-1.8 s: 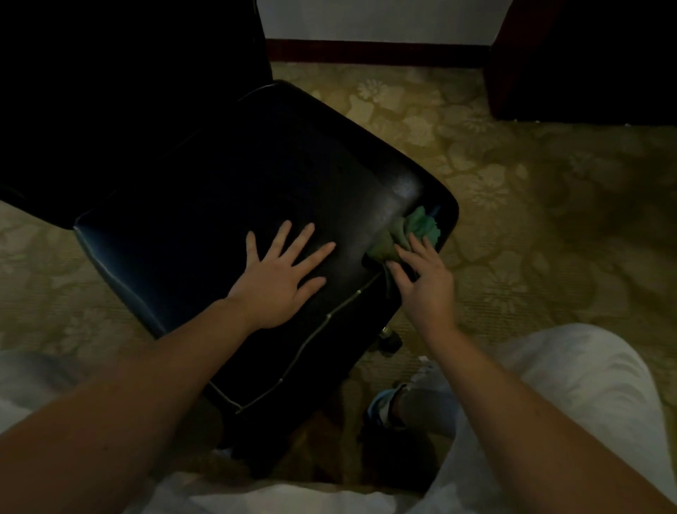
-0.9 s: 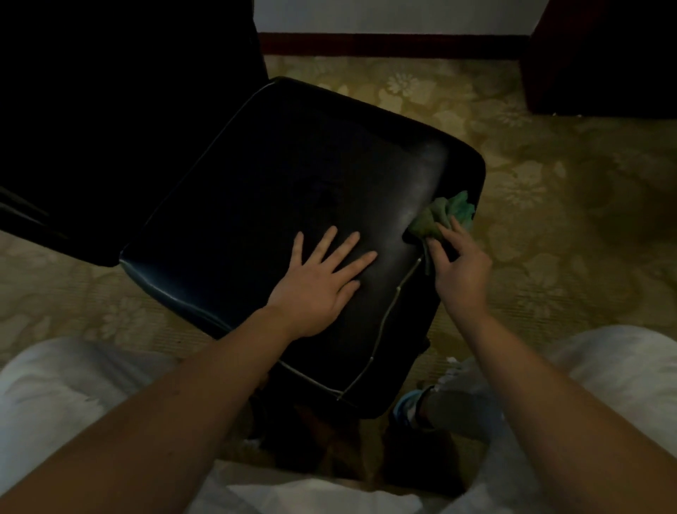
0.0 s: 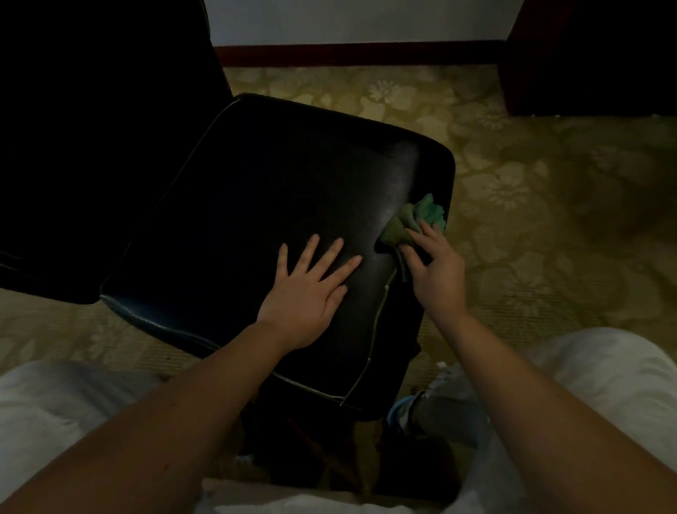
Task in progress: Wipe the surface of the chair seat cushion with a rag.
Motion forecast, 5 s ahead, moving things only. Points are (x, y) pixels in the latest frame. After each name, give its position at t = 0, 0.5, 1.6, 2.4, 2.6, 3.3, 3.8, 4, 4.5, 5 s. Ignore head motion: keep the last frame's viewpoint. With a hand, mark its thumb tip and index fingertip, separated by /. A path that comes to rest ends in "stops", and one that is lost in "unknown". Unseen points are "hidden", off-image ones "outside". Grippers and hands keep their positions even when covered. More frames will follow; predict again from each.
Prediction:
green rag: (411, 224) (411, 229) (403, 236) (407, 250) (409, 238) (421, 241) (425, 247) (426, 261) (429, 271) (428, 282)
left hand: (343, 283)/(355, 250) (345, 283)/(357, 249) (356, 297)/(357, 255) (368, 293)/(363, 251) (368, 294)/(363, 251) (377, 296)/(372, 253) (375, 297)/(373, 255) (375, 297)/(371, 255) stops
right hand: (401, 248)/(406, 230) (401, 256)/(405, 237) (397, 266)/(399, 248) (403, 281)/(403, 263) (405, 268)/(406, 251) (417, 270)/(417, 253) (425, 275)/(424, 258) (425, 292)/(425, 273) (426, 298)/(428, 280) (423, 316)/(421, 294)

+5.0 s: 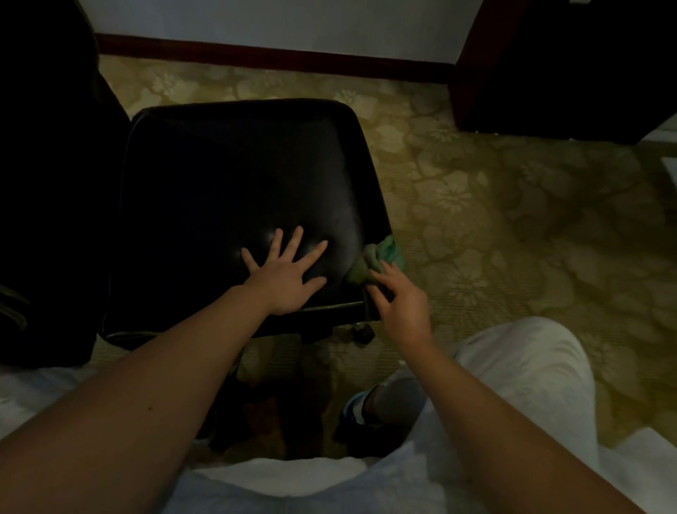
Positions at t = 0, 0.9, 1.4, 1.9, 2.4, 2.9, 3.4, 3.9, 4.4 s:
green rag: (374, 261) (368, 284) (365, 282) (368, 279) (363, 286) (354, 284) (358, 285) (353, 287) (352, 284)
left hand: (326, 277)/(325, 240) (319, 283)/(320, 246) (320, 281)/(319, 244) (319, 281)/(318, 245) (317, 284)/(317, 247) (317, 283)/(317, 247) (315, 283)/(318, 246) (294, 286)/(289, 245) (299, 283)/(292, 244)
right hand: (369, 289)/(369, 271) (361, 315)/(362, 300) (357, 305)/(354, 295) (362, 316)/(361, 296) (359, 320)/(356, 308) (344, 324)/(343, 312) (345, 324)/(342, 314) (339, 327)/(336, 316) (338, 325)/(336, 313)

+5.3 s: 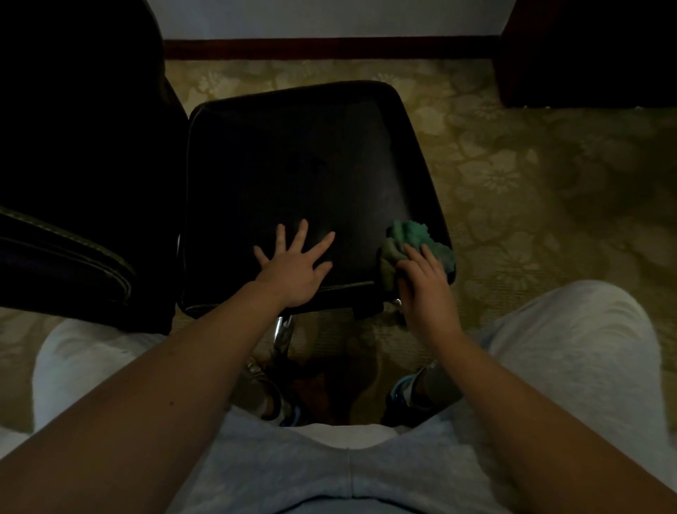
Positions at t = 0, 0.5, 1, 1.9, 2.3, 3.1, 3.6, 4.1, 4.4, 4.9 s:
green rag: (413, 247) (405, 246) (389, 249) (392, 250) (382, 251) (379, 250) (371, 249) (371, 245) (335, 255) (339, 252)
left hand: (331, 262)/(331, 231) (325, 261)/(328, 233) (321, 265)/(329, 236) (312, 263)/(312, 234) (308, 267)/(312, 237) (292, 270)/(297, 241) (289, 270)/(298, 240) (291, 270)/(275, 234) (283, 265)/(276, 234) (279, 266)/(276, 233)
right hand: (400, 278)/(396, 265) (396, 278)/(390, 265) (379, 288)/(373, 278) (379, 288)/(375, 277) (372, 287)/(370, 280) (361, 287)/(360, 278) (352, 290)/(350, 281) (359, 282)/(358, 273) (324, 298)/(321, 289) (333, 292)/(330, 285)

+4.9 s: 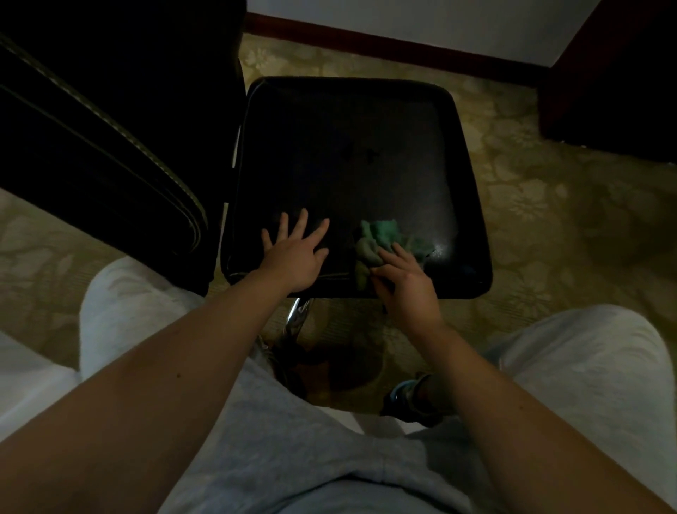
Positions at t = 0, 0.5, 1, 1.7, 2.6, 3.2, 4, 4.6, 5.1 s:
green rag: (387, 245) (388, 246) (386, 244) (370, 244) (375, 237) (364, 241) (362, 235) (331, 238) (338, 227)
left hand: (326, 247)/(326, 216) (326, 248)/(326, 216) (325, 247)/(325, 216) (317, 244)/(324, 216) (311, 232)/(307, 209) (306, 241)/(312, 212) (300, 234)/(309, 207) (342, 265)/(342, 249) (342, 259)/(345, 227)
right hand: (374, 282)/(371, 275) (373, 283)/(371, 273) (376, 280)/(374, 271) (355, 280)/(355, 270) (365, 271)/(365, 261) (353, 274)/(353, 264) (349, 267)/(349, 259) (379, 219)/(374, 203) (384, 217)/(381, 205)

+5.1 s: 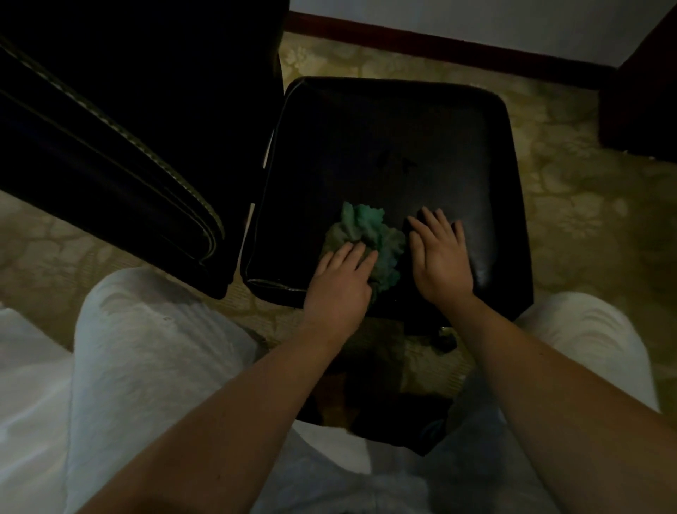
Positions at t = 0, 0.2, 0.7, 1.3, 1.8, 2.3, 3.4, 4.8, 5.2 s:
green rag: (365, 242) (354, 255) (350, 255) (332, 257) (324, 256) (328, 262) (296, 260) (272, 247) (274, 239)
left hand: (366, 276)/(372, 242) (350, 292)/(359, 260) (377, 283)/(361, 241) (350, 286)/(334, 255) (348, 277)/(328, 246) (355, 279)/(336, 251) (316, 283)/(303, 257) (289, 265)/(276, 239) (283, 250)/(279, 225)
right hand: (416, 234)/(413, 219) (413, 234)/(411, 217) (404, 239)/(404, 211) (401, 241)/(404, 211) (393, 243)/(400, 214) (390, 243)/(398, 211) (358, 228)/(364, 196) (345, 222)/(362, 189) (342, 221)/(361, 188)

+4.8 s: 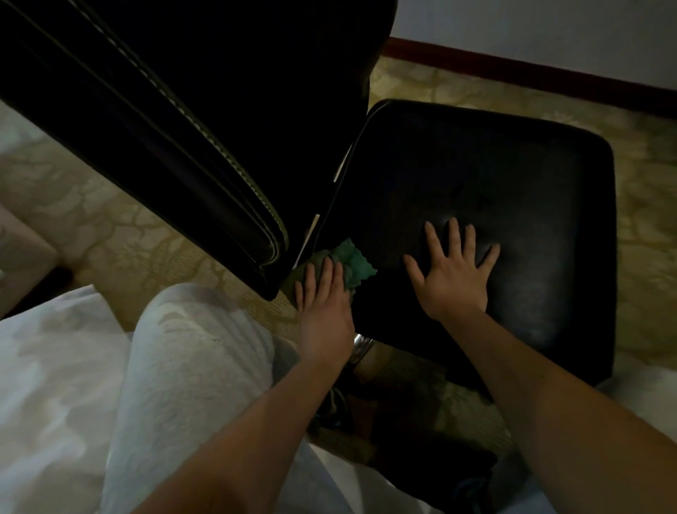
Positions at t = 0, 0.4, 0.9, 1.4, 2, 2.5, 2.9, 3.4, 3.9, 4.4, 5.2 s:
green rag: (332, 270) (335, 262) (333, 263) (332, 251) (331, 244) (336, 228) (336, 228) (337, 229) (345, 208) (342, 218) (346, 211)
left hand: (348, 292)/(337, 262) (342, 275)/(341, 248) (375, 285)/(341, 248) (371, 273)/(343, 234) (375, 274)/(346, 228) (379, 256)/(349, 210) (377, 254)/(350, 210) (382, 259)/(351, 212) (385, 231)/(354, 193) (382, 249)/(348, 208) (390, 244)/(357, 199)
right hand: (409, 254)/(431, 222) (406, 253)/(430, 221) (407, 253)/(430, 221) (402, 254)/(428, 220) (392, 246)/(404, 209) (394, 240)/(405, 209) (395, 240)/(406, 210) (396, 241)/(407, 211) (398, 223)/(407, 204) (400, 224)/(413, 191) (401, 224)/(413, 194)

